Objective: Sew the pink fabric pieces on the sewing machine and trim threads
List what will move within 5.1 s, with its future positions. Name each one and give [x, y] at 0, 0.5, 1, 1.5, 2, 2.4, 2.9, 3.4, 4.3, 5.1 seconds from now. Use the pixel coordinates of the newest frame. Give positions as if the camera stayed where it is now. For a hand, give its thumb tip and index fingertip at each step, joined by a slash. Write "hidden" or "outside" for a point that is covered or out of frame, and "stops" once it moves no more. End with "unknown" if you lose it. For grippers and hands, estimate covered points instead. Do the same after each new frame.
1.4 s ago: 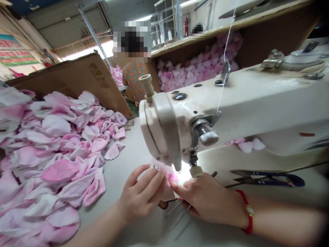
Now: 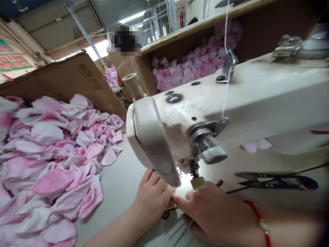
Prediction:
metal tweezers: [184, 229] hidden hidden hidden hidden hidden hidden [209, 223] hidden hidden
pink and white fabric pouch: hidden hidden [157, 163] [158, 160] [158, 162] [161, 169] [161, 172] [161, 186] [165, 186] [172, 185]
small pink fabric ear: hidden hidden hidden hidden hidden hidden [242, 138] [185, 223] [185, 185] [174, 185]
left hand: [174, 187]/[172, 188] [166, 180]/[171, 178] [169, 181]/[173, 178] [169, 179]/[173, 180] [168, 179]/[173, 180] [170, 187]/[176, 178] [170, 196]/[179, 186] [181, 219]/[183, 204] [171, 192]/[171, 188] [170, 181]/[169, 189]
right hand: [192, 215]/[179, 208] [200, 169]/[201, 177] unknown

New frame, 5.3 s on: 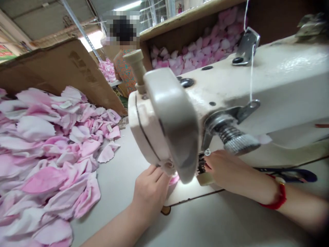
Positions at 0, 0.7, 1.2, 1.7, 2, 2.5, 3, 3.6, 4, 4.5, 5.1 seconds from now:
metal tweezers: hidden hidden hidden hidden hidden hidden hidden [172, 201] [181, 225] [181, 194] [191, 215]
pink and white fabric pouch: [174, 179] [174, 179] [174, 180] [160, 165] [157, 161] [169, 173] [157, 159] [162, 182] [167, 169] [170, 180] [159, 164]
left hand: [168, 175]/[173, 177] [170, 173]/[174, 177] [174, 176]/[176, 177] [174, 178]/[175, 177] [170, 176]/[174, 173] [172, 177]/[178, 176] [168, 176]/[174, 175] [159, 174]/[166, 175] [174, 184]/[175, 181] [170, 177]/[174, 176] [175, 185]/[178, 182]
right hand: [199, 165]/[204, 175] [198, 164]/[201, 171] [200, 161]/[206, 173] [200, 164]/[200, 169] [202, 163]/[202, 167] [200, 166]/[205, 172] [202, 161]/[202, 167] [188, 185]/[170, 177] [185, 198]/[182, 200] [191, 183]/[181, 179] [192, 199]/[176, 190]

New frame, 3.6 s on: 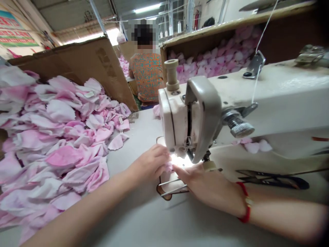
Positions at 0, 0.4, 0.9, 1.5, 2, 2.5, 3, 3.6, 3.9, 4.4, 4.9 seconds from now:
metal tweezers: [174, 187] [179, 208] [182, 184] [190, 201] [183, 184] [167, 176] [179, 208] [183, 205] [185, 204] [185, 195] hidden
pink and white fabric pouch: [168, 169] [173, 159] [174, 170] [166, 156] [164, 152] [166, 162] [176, 165] [171, 160] [169, 158] [165, 155] [171, 159]
left hand: [165, 163]/[170, 165] [178, 172]/[178, 171] [174, 167]/[177, 168] [177, 175]/[180, 173] [173, 167]/[174, 169] [168, 150]/[170, 155] [174, 173]/[177, 173] [177, 170]/[180, 171] [177, 171]/[180, 171] [177, 167]/[178, 170] [175, 169]/[179, 169]
right hand: [190, 175]/[174, 168] [185, 187]/[182, 189] [192, 175]/[183, 172] [192, 189]/[178, 179] [190, 175]/[178, 167] [179, 172]/[172, 166] [185, 186]/[176, 182] [192, 184]/[182, 185] [193, 184]/[183, 184] [197, 180]/[181, 177] unknown

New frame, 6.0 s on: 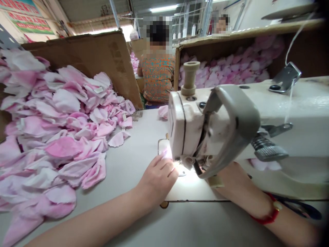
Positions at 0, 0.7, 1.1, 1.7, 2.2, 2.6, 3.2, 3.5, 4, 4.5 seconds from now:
metal tweezers: hidden hidden hidden [191, 177] hidden hidden hidden hidden hidden [182, 240]
pink and white fabric pouch: [166, 152] [172, 162] [177, 171] [168, 158] [167, 157] [168, 156] [166, 156] [166, 155] [167, 155] [123, 229]
left hand: [174, 173]/[176, 172] [174, 180]/[177, 179] [177, 173]/[180, 174] [175, 178]/[180, 176] [174, 179]/[181, 171] [172, 178]/[181, 174] [176, 175]/[181, 171] [178, 174]/[181, 170] [177, 175]/[180, 172] [98, 221]/[102, 200]
right hand: [204, 168]/[203, 169] [203, 170]/[203, 174] [203, 171]/[210, 180] [204, 175]/[204, 182] [204, 172]/[206, 179] [205, 174]/[205, 177] [205, 168]/[207, 174] [210, 160]/[214, 168] [210, 156]/[216, 160] [175, 225]/[168, 213]

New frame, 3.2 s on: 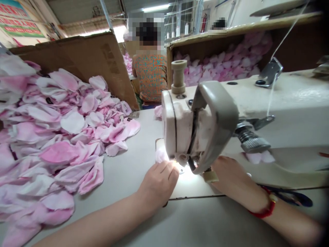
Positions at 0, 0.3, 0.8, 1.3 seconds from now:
pink and white fabric pouch: [162, 156] [162, 155] [163, 155] [120, 230]
left hand: [173, 173]/[178, 169] [175, 173]/[179, 169] [175, 174]/[178, 171] [94, 224]/[99, 202]
right hand: [202, 165]/[204, 171] [206, 157]/[210, 165] [206, 153]/[212, 156] [172, 223]/[166, 212]

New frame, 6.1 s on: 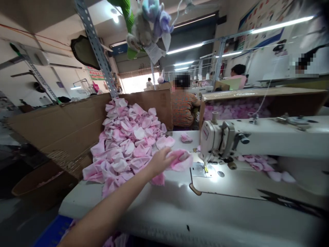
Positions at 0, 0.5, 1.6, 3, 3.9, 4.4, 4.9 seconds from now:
metal tweezers: hidden hidden [210, 181] [209, 209] stops
bright pink and white fabric piece: [180, 160] [193, 190] [204, 194] [203, 185] stops
pale pink fabric piece: [164, 158] [172, 163] [171, 165] [165, 170] [170, 163] stops
pink fabric piece: hidden hidden hidden hidden hidden [96, 189] [160, 175]
left hand: [176, 156]/[170, 159] [169, 157]/[168, 159] [196, 186]/[198, 187] [163, 166]/[162, 168] [168, 183]/[169, 176] [106, 187]/[107, 181] [160, 169]/[160, 173]

